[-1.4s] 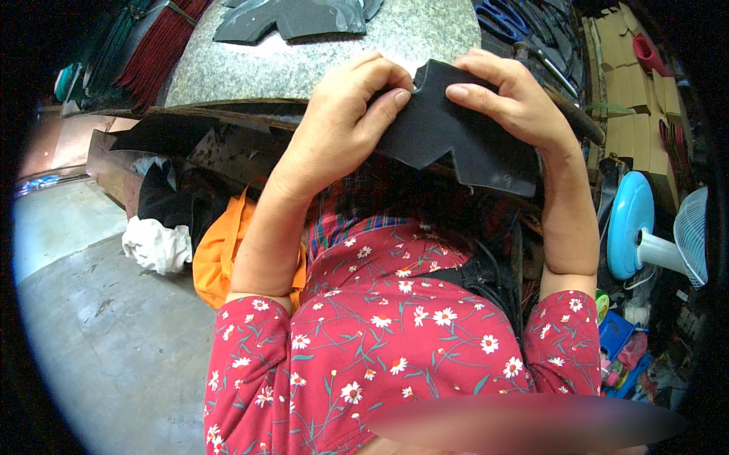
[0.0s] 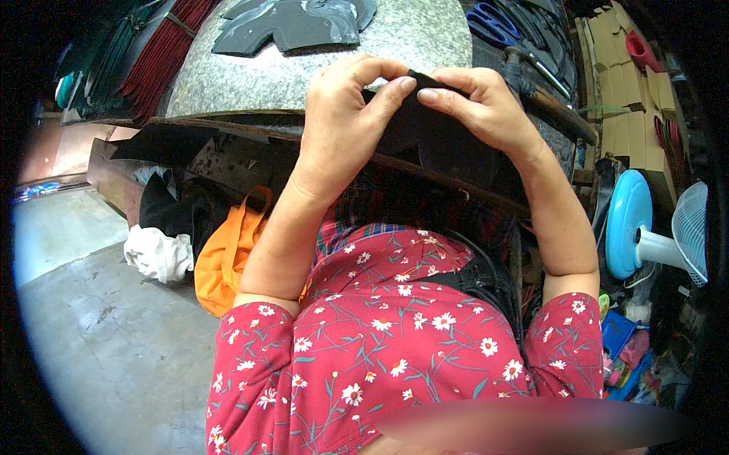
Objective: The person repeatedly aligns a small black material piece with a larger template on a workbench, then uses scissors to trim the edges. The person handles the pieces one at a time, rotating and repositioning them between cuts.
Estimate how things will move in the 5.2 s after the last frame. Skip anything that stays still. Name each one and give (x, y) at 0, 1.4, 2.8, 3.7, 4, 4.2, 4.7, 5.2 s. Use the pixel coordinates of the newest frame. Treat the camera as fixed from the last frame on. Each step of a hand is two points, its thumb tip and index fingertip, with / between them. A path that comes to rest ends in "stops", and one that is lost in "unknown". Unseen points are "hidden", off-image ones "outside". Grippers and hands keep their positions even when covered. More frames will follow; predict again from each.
black leather piece: (419, 123) (415, 117) (396, 111) (391, 91) (392, 92) (395, 97) (400, 110) (421, 118)
wooden-handled hammer: (543, 102) (543, 102) (473, 68) (492, 61) (517, 75) (522, 78) (550, 113) (550, 113)
left hand: (405, 83)/(399, 79) (404, 80)/(399, 75) (388, 70)/(376, 46) (382, 49)/(370, 30) (375, 49)/(364, 35) (385, 59)/(376, 41) (383, 71)/(376, 64) (406, 63)/(392, 30)
right hand: (420, 102)/(410, 90) (428, 93)/(421, 87) (481, 79)/(478, 55) (498, 76)/(497, 44) (523, 86)/(522, 59) (521, 81)/(520, 61) (411, 122)/(417, 77) (452, 62)/(437, 47)

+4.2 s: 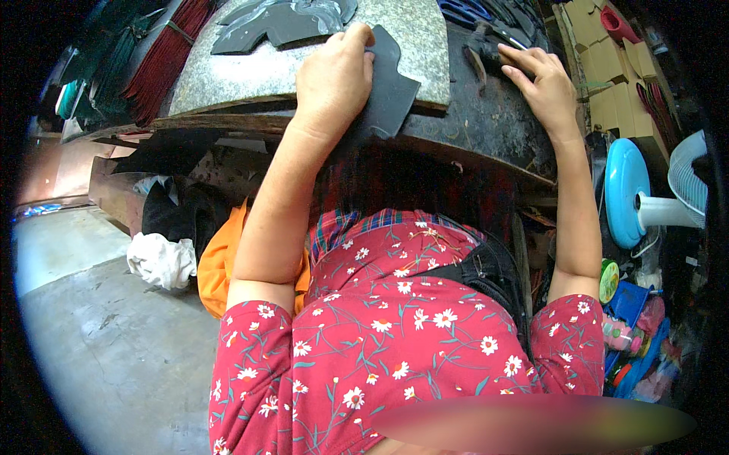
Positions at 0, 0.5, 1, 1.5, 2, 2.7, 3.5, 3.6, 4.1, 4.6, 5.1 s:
black leather piece: (384, 89) (389, 99) (409, 103) (402, 68) (430, 96) (434, 101) (423, 124) (422, 123) (417, 109) (414, 109) (408, 104)
wooden-handled hammer: (501, 59) (527, 77) stops
left hand: (372, 54)/(363, 38) (370, 65)/(364, 58) (388, 50)/(372, 21) (379, 73)/(376, 58) (372, 75)/(376, 77) (386, 97)/(387, 83) (394, 89)/(391, 78) (398, 87)/(393, 77) (388, 87)/(388, 79) (394, 88)/(390, 82) (389, 83)/(377, 82)
right hand: (504, 65)/(502, 47) (399, 107)/(402, 67) (432, 47)/(418, 37) (479, 75)/(471, 74) (431, 66)/(429, 83) (436, 74)/(428, 84) (430, 90)/(416, 87) (430, 88)/(415, 87) (438, 73)/(424, 66) (431, 85)/(417, 72) (430, 72)/(418, 70)

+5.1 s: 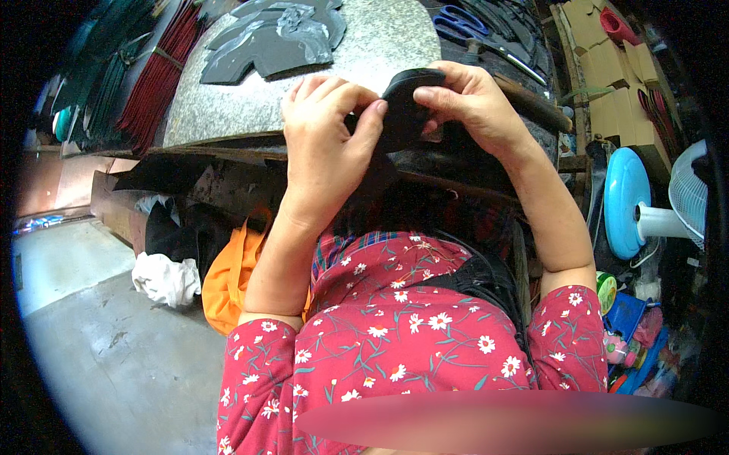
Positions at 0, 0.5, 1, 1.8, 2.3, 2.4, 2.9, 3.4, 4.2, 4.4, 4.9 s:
black leather piece: (399, 123) (416, 124) (312, 1) (402, 71) (411, 104) (410, 103) (404, 106) (400, 94) (409, 126) (408, 132) (406, 136)
wooden-handled hammer: (518, 96) (518, 96) (518, 96) (490, 56) (495, 10) (481, 31) stops
blue-handled scissors: (478, 36) (478, 36) (478, 36) (478, 36) (478, 36) (476, 41) (489, 64) (531, 54) (457, 70) (469, 113) (461, 131)
left hand: (378, 105)/(367, 105) (390, 118)/(384, 118) (279, 57)/(252, 44) (424, 156)/(445, 120) (339, 157)/(358, 140) (346, 150)/(352, 127) (357, 128)/(340, 95) (350, 91)/(351, 85) (372, 126)/(358, 105) (377, 133)/(380, 115) (377, 133)/(379, 115)
right hand: (419, 91)/(407, 89) (435, 66)/(425, 68) (521, 56)/(516, 47) (486, 67)/(491, 51) (499, 35)/(507, 26) (508, 58)/(514, 48) (525, 84)/(521, 85) (569, 71)/(545, 66) (425, 70)/(422, 56) (430, 105)/(436, 97) (423, 117)/(429, 115)

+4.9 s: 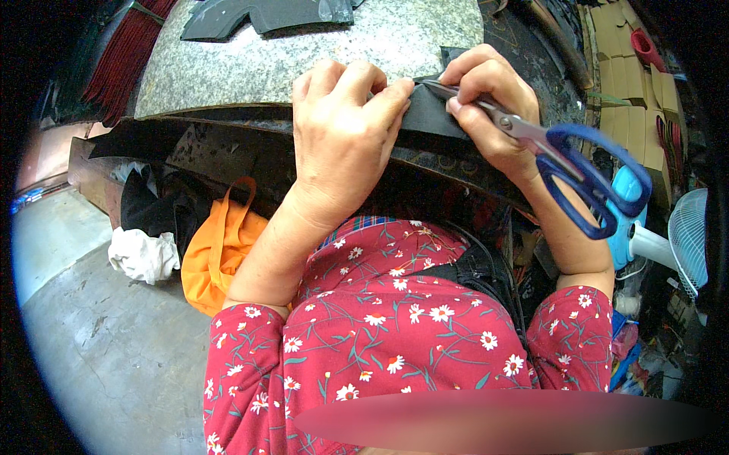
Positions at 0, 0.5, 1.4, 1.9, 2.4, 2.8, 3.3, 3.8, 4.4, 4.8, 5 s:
black leather piece: (433, 113) (426, 111) (421, 113) (420, 113) (420, 114) (420, 115) (436, 107) (450, 79) (409, 135) (410, 120) (411, 121)
blue-handled scissors: (530, 134) (520, 131) (509, 153) (514, 145) (519, 132) (522, 127) (551, 92) (519, 53) (535, 59) stops
left hand: (399, 106)/(406, 86) (400, 103)/(397, 83) (399, 111)/(397, 99) (395, 111)/(391, 99) (395, 112)/(393, 104) (394, 113)/(392, 104) (394, 109)/(390, 102) (362, 68)/(362, 57) (413, 48)/(413, 28) (396, 82)/(390, 70) (404, 69)/(402, 54)
right hand: (456, 96)/(465, 96) (448, 100)/(456, 96) (442, 106)/(448, 105) (442, 106)/(449, 106) (442, 106)/(449, 102) (441, 104)/(449, 98) (475, 80)/(476, 70) (535, 70)/(536, 58) (442, 73)/(420, 67) (437, 75)/(427, 74) (431, 81)/(427, 83)

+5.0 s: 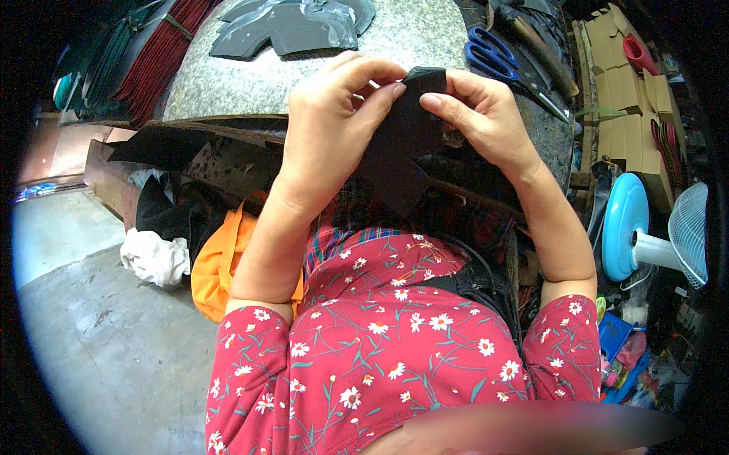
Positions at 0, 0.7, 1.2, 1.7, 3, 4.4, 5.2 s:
black leather piece: (403, 136) (412, 146) (414, 146) (413, 154) (403, 148) (381, 109) (377, 117)
wooden-handled hammer: (531, 41) (531, 41) (531, 41) (531, 41) (531, 41) (515, 22) (465, 45)
left hand: (396, 90)/(395, 76) (400, 88)/(397, 86) (408, 89)/(405, 82) (420, 88)/(409, 86) (410, 113)/(402, 107) (365, 94)/(365, 53) (363, 78)/(357, 50)
right hand: (420, 100)/(418, 102) (423, 100)/(416, 96) (424, 99)/(420, 93) (417, 111)/(417, 100) (435, 89)/(430, 87) (506, 27)/(520, 16) (472, 48)/(457, 35)

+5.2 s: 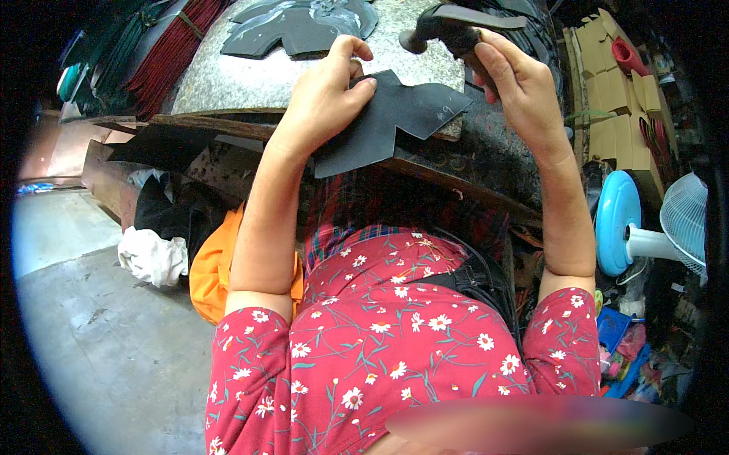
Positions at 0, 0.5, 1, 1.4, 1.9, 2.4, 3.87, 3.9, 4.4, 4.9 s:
black leather piece: (382, 117) (379, 109) (376, 90) (376, 84) (392, 109) (413, 22) (391, 28) (390, 25) (390, 29) (410, 37)
wooden-handled hammer: (467, 48) (447, 73) (480, 59) (507, 77) (483, 66) (459, 59) (487, 60) (485, 67) (498, 60) (476, 34)
left hand: (368, 80)/(364, 54) (372, 75)/(367, 56) (368, 56)/(366, 39) (366, 54)/(364, 36) (387, 71)/(388, 57) (403, 40)/(388, 31) (369, 17)/(359, 15) (366, 16)/(355, 15) (362, 15)/(353, 15) (383, 24)/(371, 17)
right hand: (472, 52)/(458, 40) (454, 72)/(454, 67) (484, 59)/(484, 44) (512, 74)/(508, 61) (493, 70)/(486, 61) (469, 55)/(469, 47) (499, 61)/(493, 50) (498, 61)/(492, 53) (505, 56)/(504, 49) (482, 41)/(472, 30)

